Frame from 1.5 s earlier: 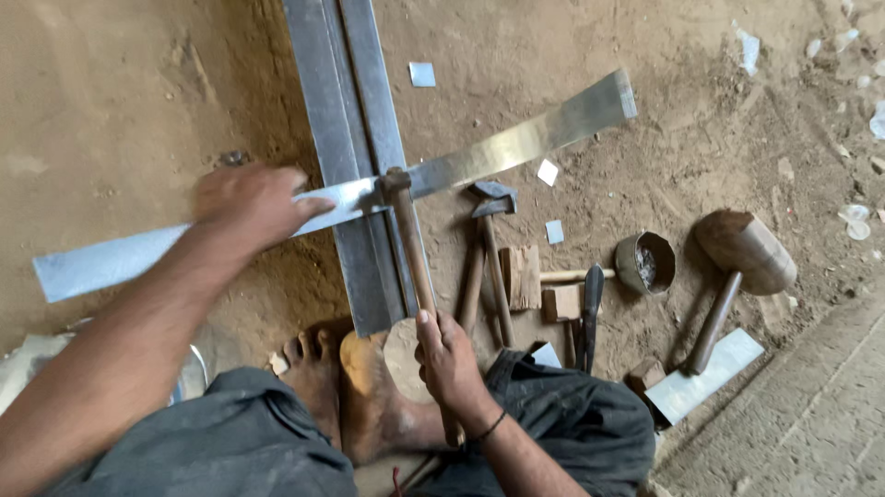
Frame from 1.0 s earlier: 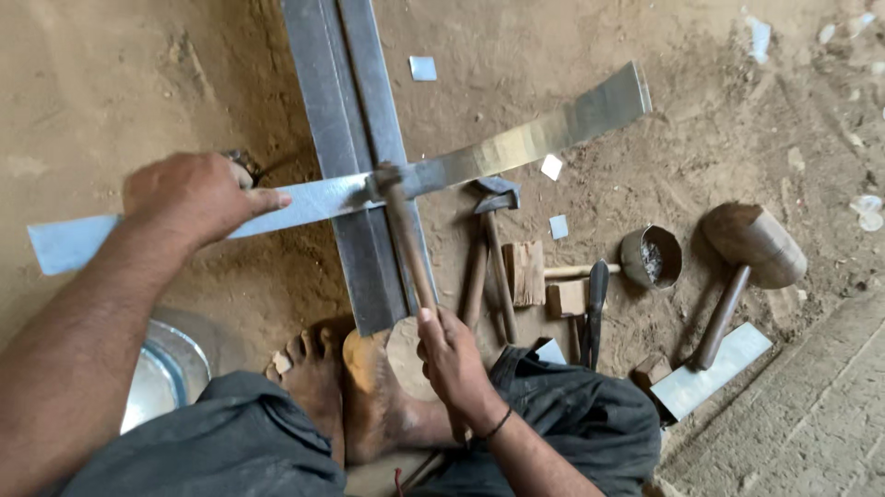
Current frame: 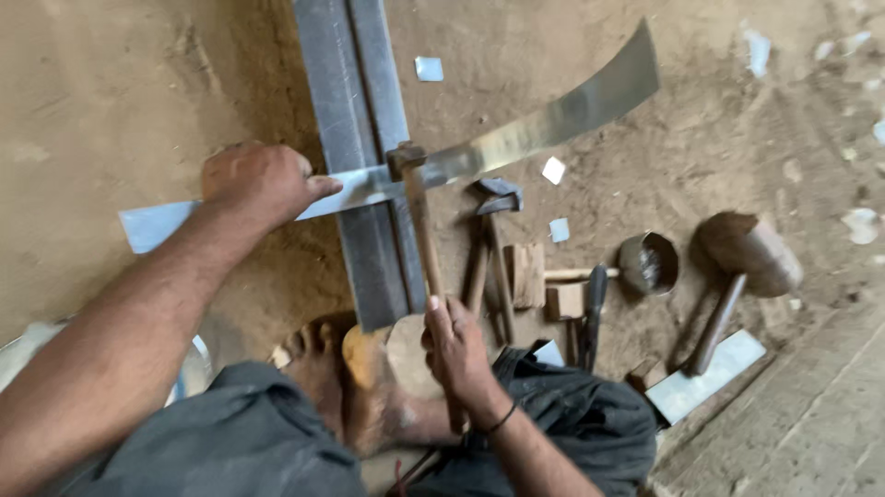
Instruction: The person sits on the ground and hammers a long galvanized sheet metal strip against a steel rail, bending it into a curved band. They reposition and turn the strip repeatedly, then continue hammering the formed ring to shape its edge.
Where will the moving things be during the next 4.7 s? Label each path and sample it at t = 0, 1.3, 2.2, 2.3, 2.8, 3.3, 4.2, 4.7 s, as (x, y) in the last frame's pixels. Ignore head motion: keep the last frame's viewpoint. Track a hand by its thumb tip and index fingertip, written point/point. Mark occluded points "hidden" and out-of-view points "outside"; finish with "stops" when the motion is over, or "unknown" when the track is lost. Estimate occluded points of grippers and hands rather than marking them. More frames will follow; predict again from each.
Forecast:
long galvanized sheet metal strip: (436, 168) (434, 166) (461, 163) (471, 156) (480, 159) (512, 147) (533, 144) (547, 139)
small wooden-handled hammer: (426, 255) (416, 261) (444, 250) (443, 252) (440, 250) (423, 264) (424, 256) (424, 264)
left hand: (340, 192)/(296, 195) (101, 153)/(172, 172) (191, 209)/(186, 221) (192, 207)/(190, 224) (222, 200)/(219, 215) (247, 197)/(246, 216) (293, 186)/(284, 211) (312, 184)/(303, 201)

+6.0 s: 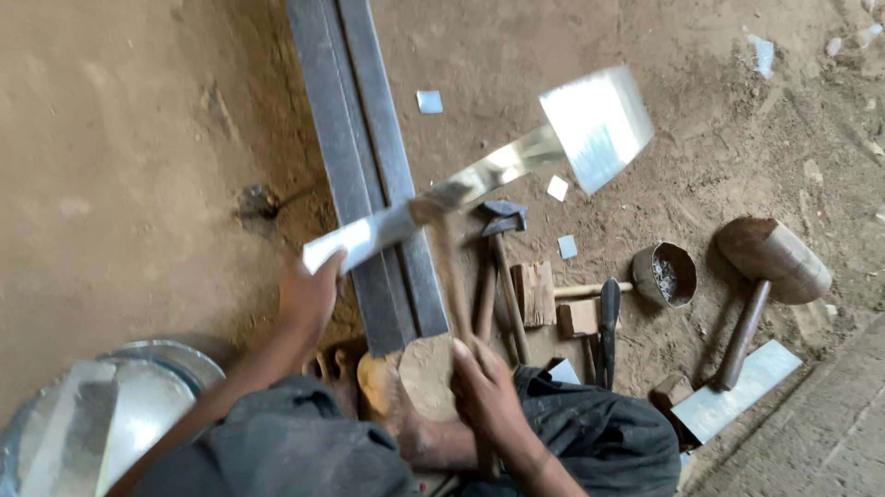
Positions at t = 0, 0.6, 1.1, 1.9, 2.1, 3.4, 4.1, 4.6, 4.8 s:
long galvanized sheet metal strip: (526, 152) (500, 135) (473, 186) (131, 73) (195, 137) (235, 164) (266, 170) (273, 176) (277, 169)
small wooden-handled hammer: (456, 304) (457, 357) (437, 307) (433, 355) (483, 339) (435, 290) (442, 283) (440, 281) (433, 281)
left hand: (345, 242)/(345, 257) (356, 220)/(359, 233) (372, 299)/(385, 306) (183, 200)/(179, 180) (204, 204)/(207, 192) (228, 213)/(222, 189) (256, 216)/(216, 188) (257, 221)/(238, 193) (261, 217)/(235, 178)
right hand: (459, 347)/(462, 369) (465, 389)/(464, 389) (396, 316)/(390, 315) (437, 387)/(440, 370) (477, 385)/(474, 365) (438, 321)/(438, 339) (438, 324)/(439, 335) stops

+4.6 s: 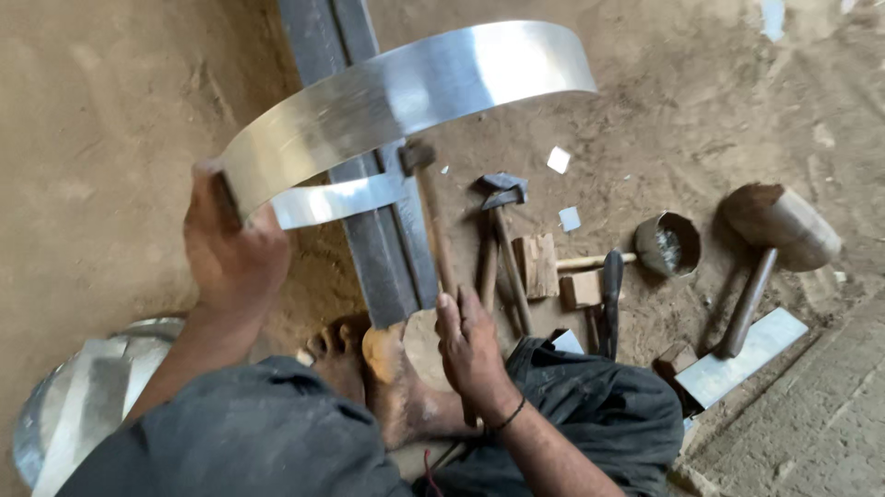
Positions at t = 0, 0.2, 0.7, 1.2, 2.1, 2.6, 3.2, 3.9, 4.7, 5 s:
long galvanized sheet metal strip: (270, 152) (274, 144) (284, 152) (267, 147) (267, 132) (269, 155) (270, 154) (284, 175) (303, 171) (311, 175)
small wooden-handled hammer: (441, 255) (434, 255) (444, 264) (426, 263) (440, 256) (441, 255) (443, 258) (431, 271) (443, 268) (432, 266)
left hand: (256, 197)/(236, 169) (260, 194)/(232, 154) (266, 187)/(244, 156) (255, 194)/(237, 166) (284, 185)/(298, 184) (307, 185)/(314, 185) (332, 183)/(335, 182) (258, 205)/(241, 178) (288, 209)/(252, 177) (300, 208)/(276, 179)

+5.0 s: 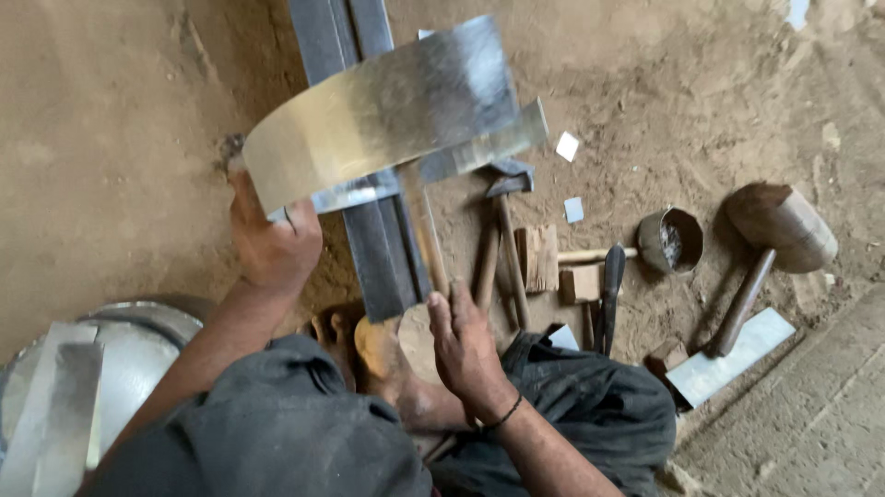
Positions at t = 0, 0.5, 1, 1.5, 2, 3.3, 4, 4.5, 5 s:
long galvanized sheet metal strip: (304, 152) (314, 161) (328, 170) (324, 189) (353, 185) (403, 171) (439, 158) (452, 152) (452, 143)
small wooden-handled hammer: (430, 255) (445, 258) (451, 249) (434, 259) (424, 265) (448, 250) (432, 257) (440, 257) (444, 262)
left hand: (292, 187)/(266, 154) (304, 184)/(282, 159) (327, 187)/(318, 164) (252, 197)/(217, 135) (264, 197)/(210, 168) (318, 190)/(322, 178) (332, 178)/(298, 146) (348, 176)/(309, 133) (280, 206)/(237, 150)

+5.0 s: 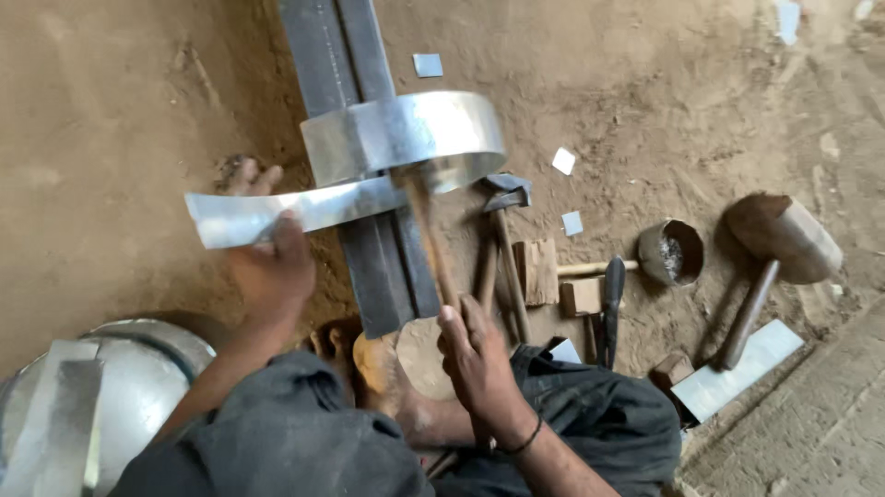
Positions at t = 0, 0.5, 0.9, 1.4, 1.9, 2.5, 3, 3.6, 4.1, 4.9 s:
long galvanized sheet metal strip: (449, 159) (454, 148) (447, 141) (442, 137) (442, 133) (433, 130) (437, 129) (431, 134) (427, 183) (387, 153)
small wooden-handled hammer: (442, 276) (429, 273) (438, 263) (433, 266) (418, 275) (429, 273) (436, 267) (426, 270) (444, 317) (440, 281)
left hand: (280, 223)/(239, 169) (306, 211)/(286, 172) (330, 201)/(315, 181) (347, 194)/(341, 184) (358, 194)/(355, 188) (304, 199)/(289, 205) (337, 198)/(330, 203) (358, 198)/(340, 226) (373, 173)/(345, 142) (306, 214)/(259, 173)
right hand: (443, 312)/(446, 332) (436, 313)/(440, 317) (439, 310)/(440, 324) (437, 307)/(438, 321) (421, 315)/(432, 322) (435, 311)/(438, 318) (438, 308)/(446, 313) (435, 311)/(444, 315) (462, 360)/(463, 373) (441, 324)/(439, 333)

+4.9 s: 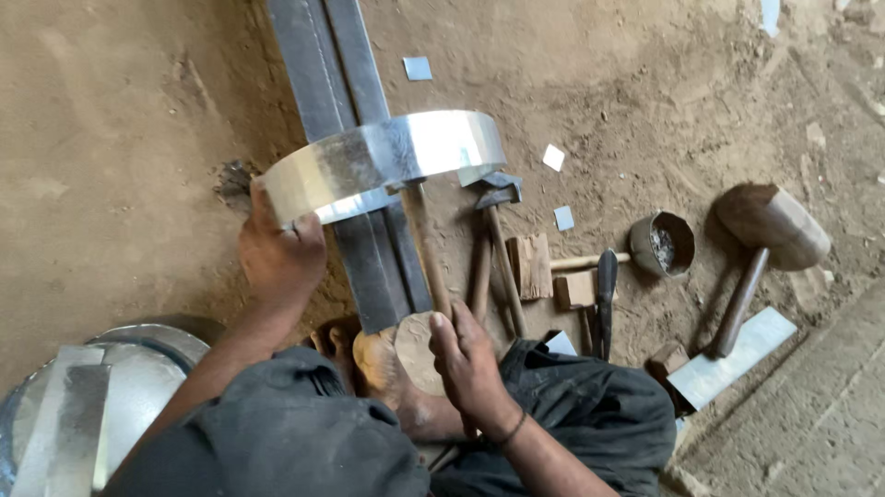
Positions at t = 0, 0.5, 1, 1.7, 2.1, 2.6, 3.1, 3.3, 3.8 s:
long galvanized sheet metal strip: (380, 155) (388, 165) (384, 167) (388, 163) (387, 162) (298, 146) (376, 169) (370, 227) (385, 247)
small wooden-handled hammer: (436, 276) (441, 266) (432, 274) (433, 276) (438, 275) (458, 339) (463, 354) stops
left hand: (303, 217)/(256, 178) (307, 217)/(275, 177) (292, 215)/(270, 173) (308, 225)/(274, 175) (302, 221)/(275, 169) (270, 202)/(237, 188) (302, 226)/(304, 233) (327, 232)/(321, 221) (332, 226)/(319, 213)
right hand: (438, 320)/(436, 328) (441, 302)/(441, 318) (433, 314)/(430, 328) (436, 311)/(440, 326) (436, 303)/(439, 320) (452, 385)/(468, 386) (467, 203)/(459, 211) (464, 231)/(453, 235) (441, 253)/(454, 231)

